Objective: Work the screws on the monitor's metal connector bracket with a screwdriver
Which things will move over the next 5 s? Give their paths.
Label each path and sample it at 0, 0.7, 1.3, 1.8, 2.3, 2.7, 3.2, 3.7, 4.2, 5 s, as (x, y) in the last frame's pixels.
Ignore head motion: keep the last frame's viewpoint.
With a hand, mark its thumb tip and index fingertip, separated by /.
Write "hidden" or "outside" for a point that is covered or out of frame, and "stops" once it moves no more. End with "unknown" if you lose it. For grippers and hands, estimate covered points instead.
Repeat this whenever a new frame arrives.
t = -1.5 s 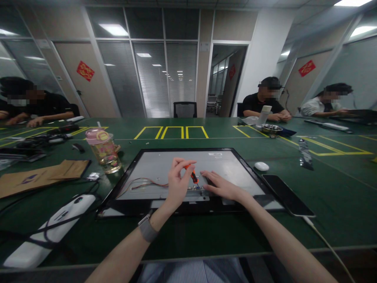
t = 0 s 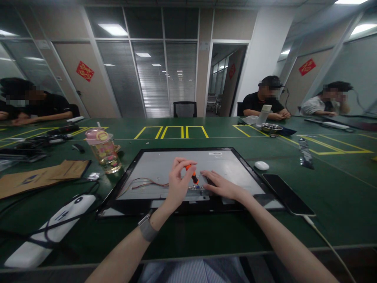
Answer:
left hand: (193, 166)/(195, 165) (188, 164)/(192, 162) (187, 163)/(193, 158) (196, 168)/(197, 166) (197, 169)/(198, 165) (191, 165)/(196, 159) (190, 165)/(196, 158) (190, 164)/(195, 158) (187, 165)/(194, 157) (196, 168)/(197, 165)

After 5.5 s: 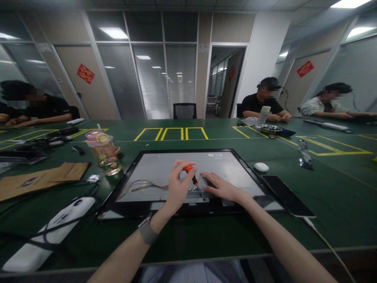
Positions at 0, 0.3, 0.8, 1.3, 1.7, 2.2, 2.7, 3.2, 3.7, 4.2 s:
left hand: (194, 169)/(195, 165) (188, 167)/(194, 160) (191, 167)/(193, 165) (191, 167)/(195, 164) (191, 167)/(195, 166) (190, 166)/(193, 165) (189, 166)/(193, 166) (188, 166)/(193, 165) (186, 165)/(193, 161) (183, 165)/(193, 164)

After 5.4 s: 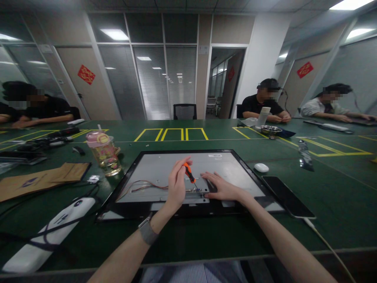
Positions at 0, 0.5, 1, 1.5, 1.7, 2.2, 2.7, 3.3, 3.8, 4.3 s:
left hand: (184, 166)/(192, 159) (185, 166)/(191, 158) (186, 167)/(194, 161) (186, 168)/(193, 160) (191, 169)/(194, 164) (190, 169)/(194, 163) (187, 167)/(191, 158) (193, 170)/(194, 167) (192, 168)/(192, 169) (184, 166)/(190, 161)
right hand: (205, 197)/(200, 176) (204, 197)/(200, 176) (205, 198)/(200, 177) (204, 195)/(200, 177) (204, 190)/(199, 176) stops

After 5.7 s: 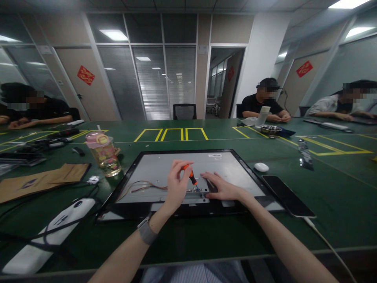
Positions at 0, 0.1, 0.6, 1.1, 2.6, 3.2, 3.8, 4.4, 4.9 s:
left hand: (190, 166)/(193, 163) (187, 165)/(192, 161) (187, 165)/(191, 160) (187, 166)/(192, 162) (190, 167)/(193, 162) (185, 166)/(191, 162) stops

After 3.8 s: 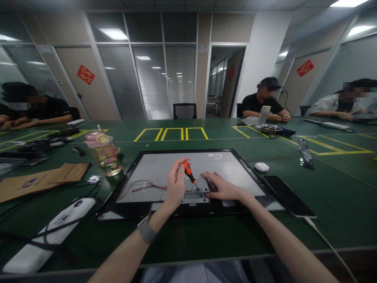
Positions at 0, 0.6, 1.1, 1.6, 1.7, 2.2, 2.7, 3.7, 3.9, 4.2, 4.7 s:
left hand: (183, 164)/(190, 161) (182, 165)/(192, 162) (183, 165)/(191, 161) (186, 164)/(191, 158) (185, 164)/(192, 159) (188, 165)/(193, 163) (191, 166)/(194, 166) (190, 167)/(195, 164) (186, 166)/(193, 160) (193, 168)/(195, 166) (191, 168)/(191, 169)

